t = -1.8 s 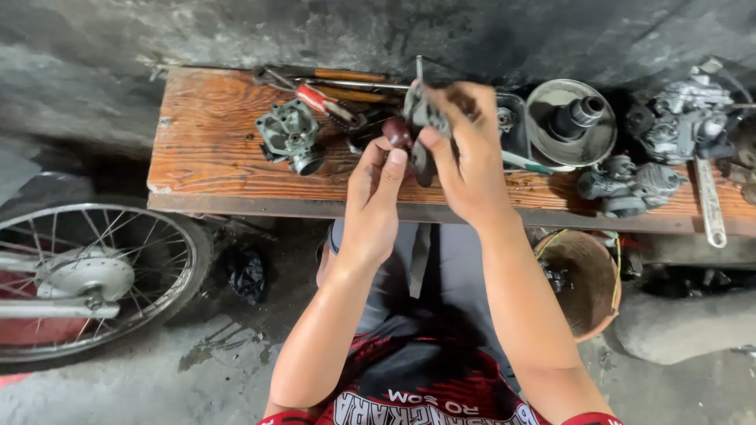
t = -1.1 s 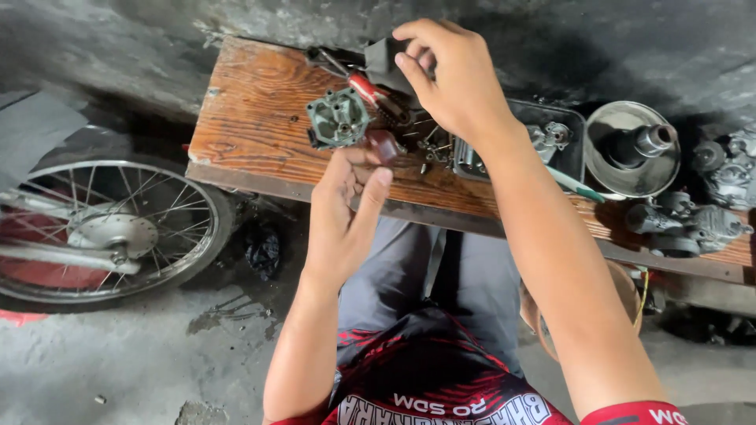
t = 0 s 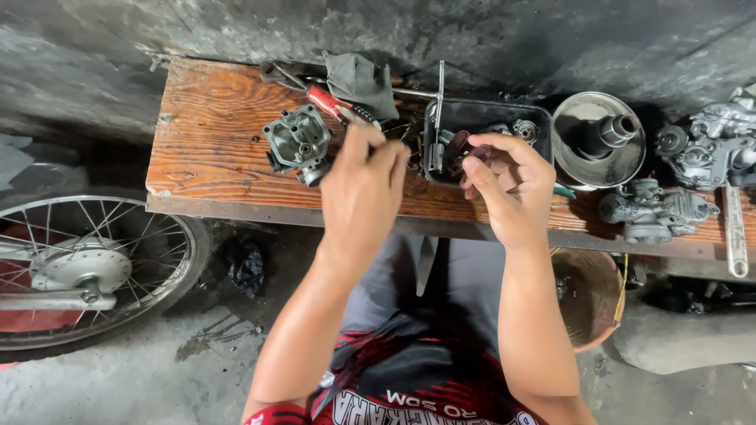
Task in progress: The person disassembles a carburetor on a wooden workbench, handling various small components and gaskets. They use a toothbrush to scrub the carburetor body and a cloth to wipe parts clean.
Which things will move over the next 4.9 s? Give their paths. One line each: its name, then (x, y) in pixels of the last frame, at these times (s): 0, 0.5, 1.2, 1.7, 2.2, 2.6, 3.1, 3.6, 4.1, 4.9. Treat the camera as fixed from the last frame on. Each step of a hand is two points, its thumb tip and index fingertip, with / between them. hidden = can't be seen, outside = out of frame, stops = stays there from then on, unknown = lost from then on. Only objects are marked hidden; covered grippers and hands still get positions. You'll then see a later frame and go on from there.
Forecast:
maroon carburetor float: (465, 155) (470, 153) (467, 154) (472, 146) (472, 144) (500, 168) (480, 185) (476, 185) (434, 177) (376, 172)
small float needle valve: hidden hidden hidden hidden (352, 36) (451, 171) (460, 199) (456, 198) (421, 195) (378, 195)
left hand: (404, 153)/(399, 156) (341, 66)/(346, 61) (338, 62)/(343, 61) (339, 50)/(349, 49) (340, 34)/(346, 29) (440, 182)/(439, 155) (458, 204)/(443, 177) (449, 203)/(417, 193) (416, 200)/(388, 201) (378, 199)/(351, 207)
right hand: (470, 162)/(472, 145) (470, 164)/(476, 140) (468, 162)/(475, 138) (459, 172)/(477, 151) (458, 175)/(477, 150) (481, 207)/(515, 172) (461, 221)/(492, 187) (460, 221)/(488, 185) (427, 201)/(449, 169) (384, 198)/(385, 185)

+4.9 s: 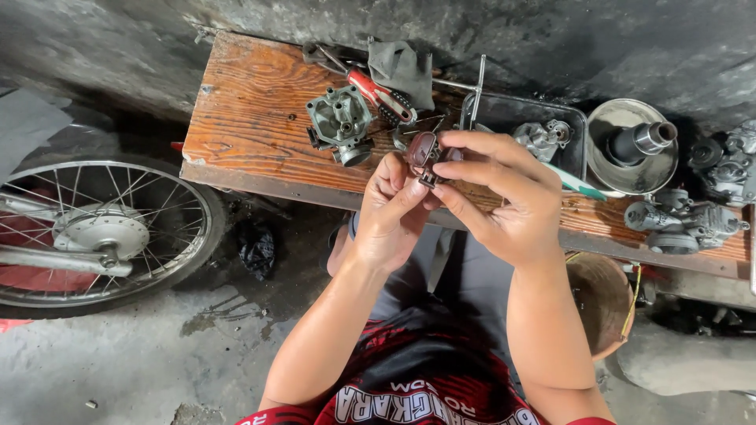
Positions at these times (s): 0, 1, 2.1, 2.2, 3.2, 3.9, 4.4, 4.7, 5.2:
maroon carburetor float: (426, 155) (379, 132) (320, 88) (321, 87) (317, 92) (318, 94) (321, 97) stops
left hand: (425, 182)/(394, 189) (392, 189)/(373, 171) (321, 117)/(314, 93) (321, 117)/(315, 94) (319, 122)/(313, 98) (316, 124)/(314, 110) (331, 132)/(323, 107) (330, 125)/(325, 105) (326, 126)/(319, 106)
right hand: (434, 180)/(438, 166) (390, 160)/(390, 144) (343, 113)/(329, 94) (348, 113)/(330, 91) (349, 108)/(329, 94) (350, 108)/(324, 74) (343, 114)/(324, 82) (345, 111)/(323, 80) (348, 128)/(338, 91)

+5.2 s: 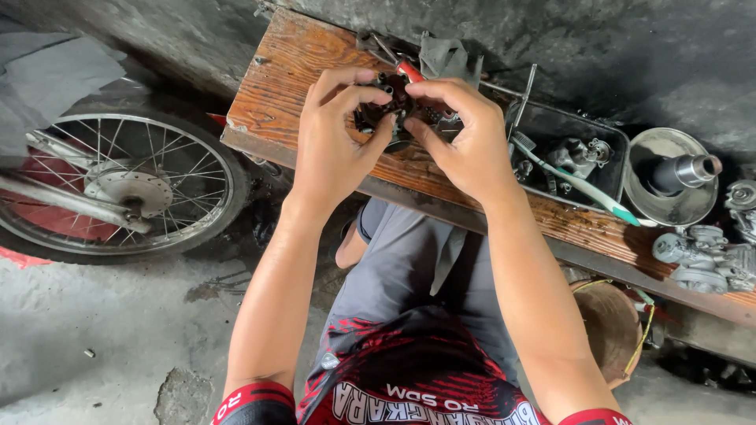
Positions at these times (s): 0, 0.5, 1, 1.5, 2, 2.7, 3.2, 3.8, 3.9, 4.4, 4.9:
maroon carburetor float: (387, 98) (388, 97) (389, 98) (389, 100) (389, 101) (392, 100) (393, 100) (390, 106) (389, 104) (399, 110) (399, 110)
open gray carburetor body: (384, 114) (382, 115) (384, 116) (385, 116) (386, 116) (387, 116) (387, 116) (389, 113) (390, 111) (402, 119) (402, 119)
left hand: (387, 123)/(386, 103) (388, 126)/(385, 105) (389, 124)/(386, 102) (392, 127)/(389, 106) (389, 127)/(389, 106) (391, 126)/(390, 108) (393, 130)/(393, 110) (394, 131)/(390, 106) (398, 130)/(390, 105) (489, 170)/(494, 155) (476, 132)/(466, 128)
right hand: (408, 129)/(409, 92) (403, 131)/(412, 95) (407, 132)/(416, 106) (407, 132)/(415, 100) (408, 134)/(416, 105) (409, 130)/(411, 116) (409, 132)/(412, 117) (464, 118)/(464, 104) (511, 123)/(519, 108) (624, 204)/(635, 193) (596, 198)/(604, 189)

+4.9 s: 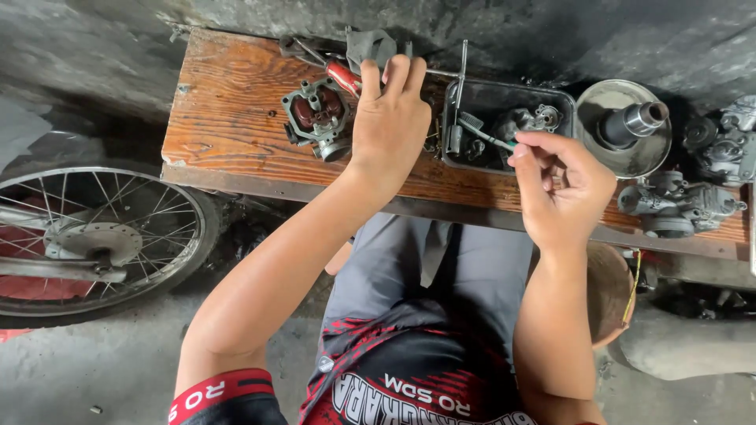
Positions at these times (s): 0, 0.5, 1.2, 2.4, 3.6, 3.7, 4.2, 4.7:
gray cloth: (371, 48) (371, 48) (371, 48) (395, 19) (391, 43) (387, 41) (365, 56) (345, 34)
left hand: (398, 108)/(388, 106) (408, 99)/(398, 103) (425, 79)/(425, 64) (380, 40)/(375, 16) (387, 13)/outside (389, 12)/outside (379, 9)/outside outside
right hand: (517, 151)/(522, 139) (484, 133)/(483, 119) (443, 81)/(443, 76) (400, 24)/(395, 26) outside outside outside (379, 55)/(376, 50)

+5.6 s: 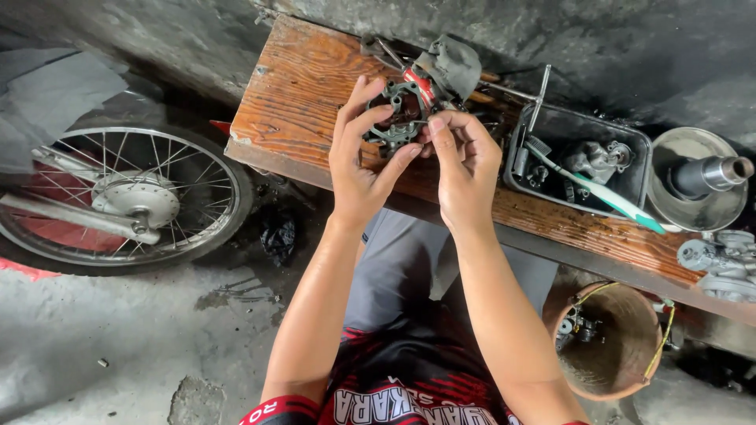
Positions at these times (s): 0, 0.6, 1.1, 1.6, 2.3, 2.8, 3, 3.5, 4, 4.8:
left hand: (420, 147)/(393, 112) (422, 147)/(406, 119) (420, 148)/(406, 125) (416, 144)/(406, 125) (417, 146)/(406, 126) (417, 144)/(404, 122) (416, 144)/(405, 122) (420, 144)/(384, 122) (407, 136)/(388, 119) (409, 136)/(389, 122)
right hand: (435, 126)/(428, 125) (439, 125)/(432, 122) (438, 126)/(432, 126) (434, 127)/(430, 127) (431, 122)/(426, 125) (427, 122)/(423, 123) (419, 122)/(419, 126) (424, 137)/(425, 120) (416, 134)/(423, 117) (412, 133)/(417, 120)

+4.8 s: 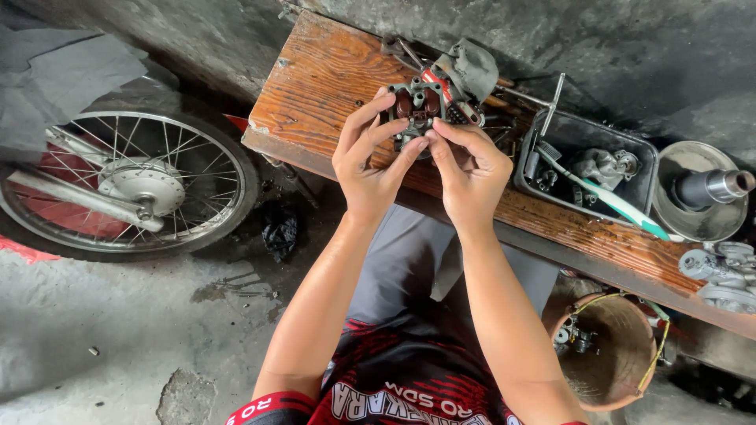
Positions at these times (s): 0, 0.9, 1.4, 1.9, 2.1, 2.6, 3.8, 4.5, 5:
maroon carburetor float: (417, 104) (418, 104) (417, 106) (417, 104) (416, 105) (417, 104) (419, 107) (411, 102) (441, 118)
open gray carburetor body: (415, 114) (416, 114) (414, 115) (415, 114) (415, 114) (414, 114) (417, 117) (411, 113) (441, 128)
gray cloth: (471, 70) (471, 70) (471, 70) (471, 70) (471, 70) (471, 70) (486, 45) (469, 146) (504, 150)
left hand: (426, 135)/(408, 120) (425, 135)/(404, 118) (425, 137)/(403, 117) (425, 136)/(403, 119) (425, 136)/(403, 119) (423, 135)/(402, 114) (446, 153)/(389, 81) (448, 149)/(380, 72) (460, 161)/(415, 82)
right hand: (429, 133)/(434, 121) (431, 133)/(432, 122) (428, 132)/(430, 120) (428, 132)/(430, 127) (428, 133)/(429, 125) (428, 134)/(429, 123) (512, 53)/(522, 37) (452, 144)/(468, 128) (497, 154)/(502, 141)

